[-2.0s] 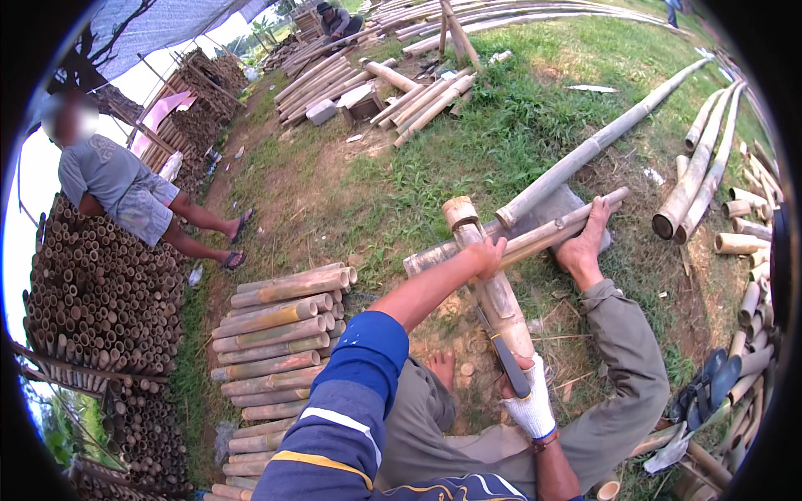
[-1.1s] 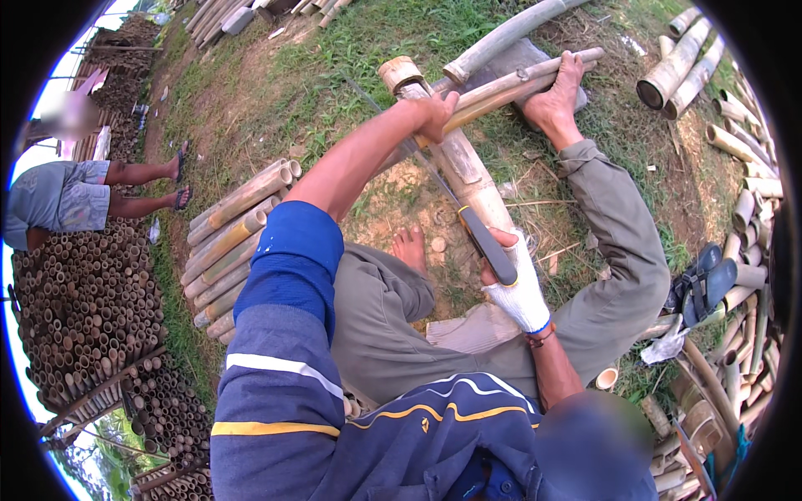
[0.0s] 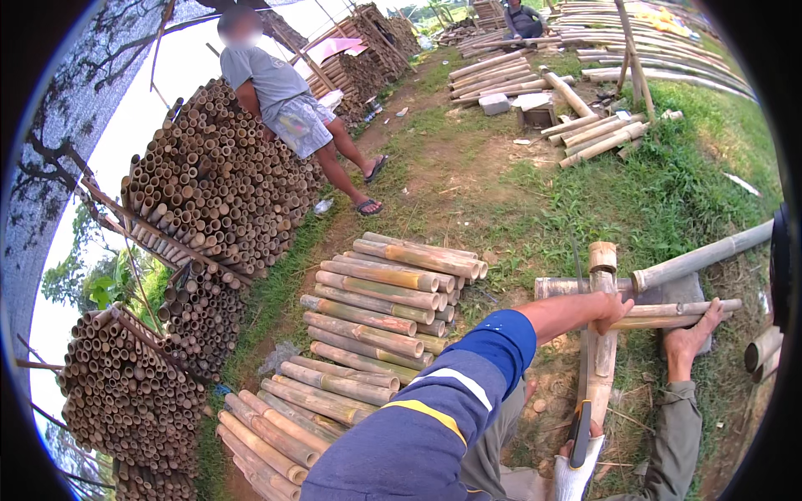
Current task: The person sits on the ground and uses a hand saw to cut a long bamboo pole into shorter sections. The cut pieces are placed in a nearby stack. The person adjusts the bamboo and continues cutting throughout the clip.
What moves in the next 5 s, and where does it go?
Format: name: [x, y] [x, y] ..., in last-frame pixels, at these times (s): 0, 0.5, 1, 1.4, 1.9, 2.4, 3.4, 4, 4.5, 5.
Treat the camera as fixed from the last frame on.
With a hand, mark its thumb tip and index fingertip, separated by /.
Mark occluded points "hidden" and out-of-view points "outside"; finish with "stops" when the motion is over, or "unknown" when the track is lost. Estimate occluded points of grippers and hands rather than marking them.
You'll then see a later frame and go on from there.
hand saw with black and orange handle: [583, 369] [579, 333] [586, 334] [584, 336] [590, 345] [580, 355] [586, 327] stops
thin bamboo measuring stick: [677, 309] [664, 303] [681, 297] [709, 307] [722, 293] [721, 421] [704, 425] stops
left hand: [597, 339]/[629, 300] [599, 327]/[615, 298] [641, 300]/[642, 281] [654, 306]/[660, 286] [660, 312]/[661, 291] [687, 371]/[705, 366] outside outside outside [602, 497]/outside
right hand: [575, 440]/[590, 419] [568, 405]/[585, 378] [577, 403]/[594, 377] [573, 403]/[589, 380] [572, 406]/[591, 380] [560, 407]/[582, 375] [621, 374]/[640, 352] [663, 314]/[677, 295] stops

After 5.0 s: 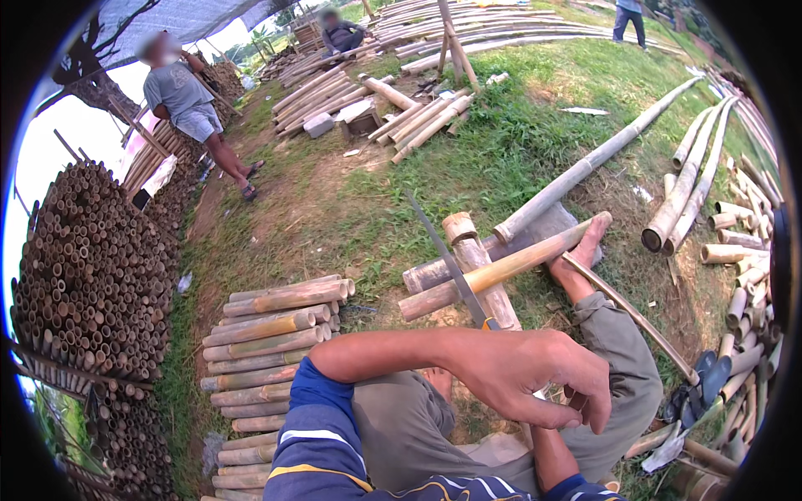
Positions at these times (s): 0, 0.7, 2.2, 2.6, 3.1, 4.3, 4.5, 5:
left hand: [572, 426]/[592, 425] [553, 435]/[573, 429] [541, 431]/[567, 419] [536, 426]/[563, 413] [463, 277]/[461, 253] [420, 307]/[421, 286] [423, 304]/[424, 288] [425, 302]/[428, 285]
right hand: [541, 246]/[548, 225] [540, 245]/[546, 224] [531, 272]/[537, 252] [509, 354]/[513, 331] [499, 362]/[502, 337] [480, 361]/[487, 336] [483, 356]/[490, 337] [484, 345]/[489, 343]

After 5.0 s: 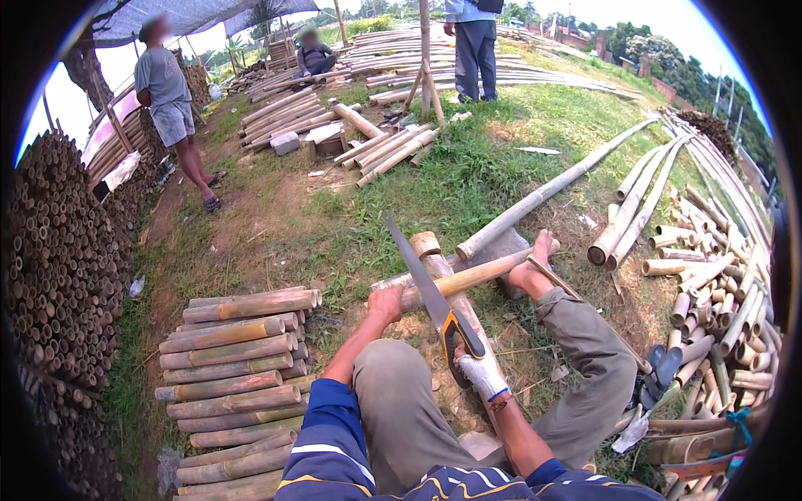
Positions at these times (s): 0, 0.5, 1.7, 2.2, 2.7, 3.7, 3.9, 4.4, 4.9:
hand saw with black and orange handle: [435, 301] [437, 305] [445, 314] [449, 320] [449, 327] [458, 348] [455, 334] [431, 291] [430, 288]
right hand: [455, 346]/[460, 344] [452, 359]/[458, 342] [464, 368]/[469, 342] [473, 377]/[476, 348] [471, 387]/[475, 356] [487, 413]/[488, 384] [482, 395]/[487, 366] [450, 336]/[455, 313] [451, 334]/[458, 313]

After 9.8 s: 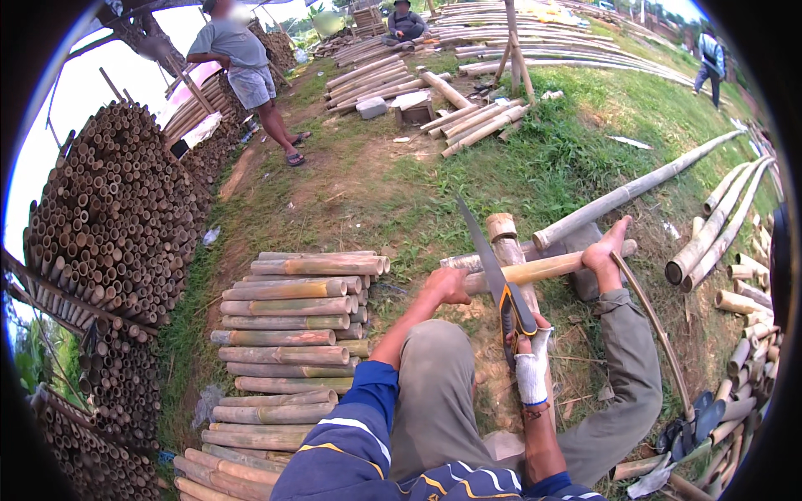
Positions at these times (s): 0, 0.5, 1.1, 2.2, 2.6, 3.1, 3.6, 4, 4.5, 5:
right hand: [521, 331]/[530, 313] [520, 332]/[529, 314] [517, 335]/[530, 314] [504, 333]/[523, 326] [506, 332]/[526, 321] [506, 330]/[517, 322] [506, 331]/[516, 323] [505, 331]/[515, 323] [502, 331]/[518, 320] [498, 330]/[513, 319]

